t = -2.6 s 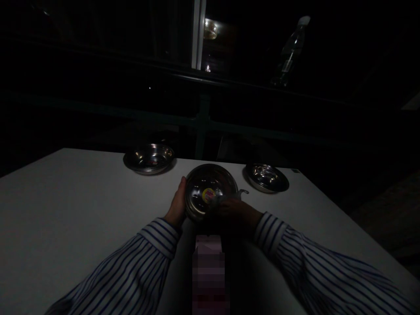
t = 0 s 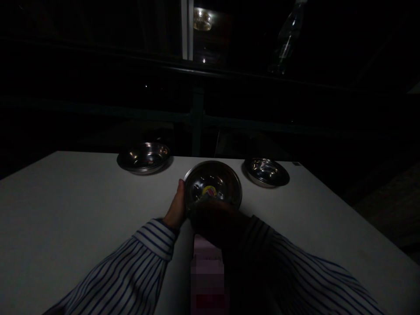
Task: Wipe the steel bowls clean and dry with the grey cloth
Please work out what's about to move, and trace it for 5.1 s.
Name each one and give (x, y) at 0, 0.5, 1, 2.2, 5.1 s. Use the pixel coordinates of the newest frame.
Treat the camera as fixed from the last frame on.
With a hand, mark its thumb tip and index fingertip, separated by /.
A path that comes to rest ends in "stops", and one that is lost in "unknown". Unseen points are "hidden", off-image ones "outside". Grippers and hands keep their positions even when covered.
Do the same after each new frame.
grey cloth: (201, 205) hidden hidden (206, 205) (222, 176)
left hand: (183, 178)/(203, 180) (183, 178)/(204, 180) (178, 177)/(197, 178) (174, 178)/(192, 176) (184, 176)/(197, 176)

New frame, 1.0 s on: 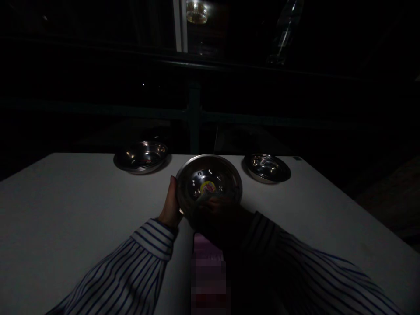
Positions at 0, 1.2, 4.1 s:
grey cloth: hidden (206, 203) (222, 173)

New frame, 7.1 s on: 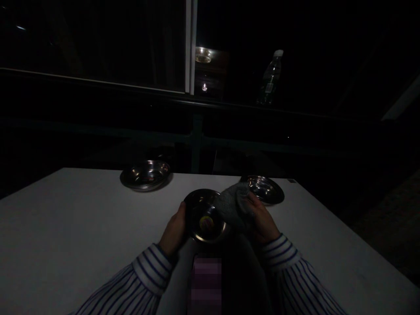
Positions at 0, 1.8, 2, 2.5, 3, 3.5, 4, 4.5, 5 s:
grey cloth: (234, 205) (191, 218) (196, 216) (190, 220) (189, 219) (189, 219) (189, 214) (195, 211) (188, 219)
right hand: (239, 199)/(235, 190) (197, 222)/(193, 223) (201, 210)/(197, 210) (196, 223)/(193, 223) (192, 226)/(187, 227) (191, 221)/(189, 221) (195, 213)/(192, 212) (200, 207)/(197, 203) (192, 217)/(188, 215)

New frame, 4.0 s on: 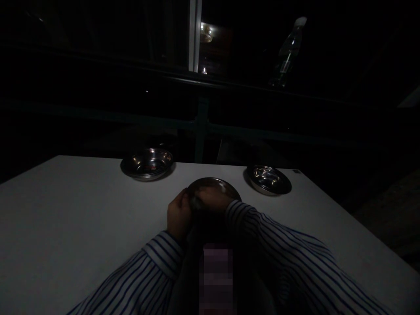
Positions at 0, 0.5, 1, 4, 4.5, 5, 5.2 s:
right hand: (202, 202)/(198, 201) (207, 196)/(204, 192) (199, 206)/(195, 204) unknown

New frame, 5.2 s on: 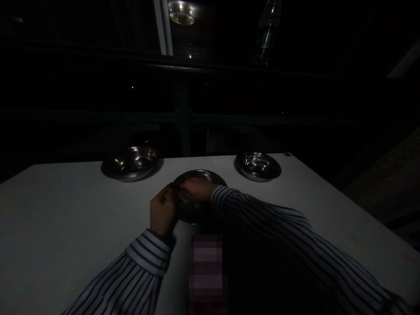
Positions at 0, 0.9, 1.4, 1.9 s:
right hand: (188, 194)/(183, 194) (189, 194)/(184, 192) (197, 193)/(193, 193) (196, 200)/(189, 199)

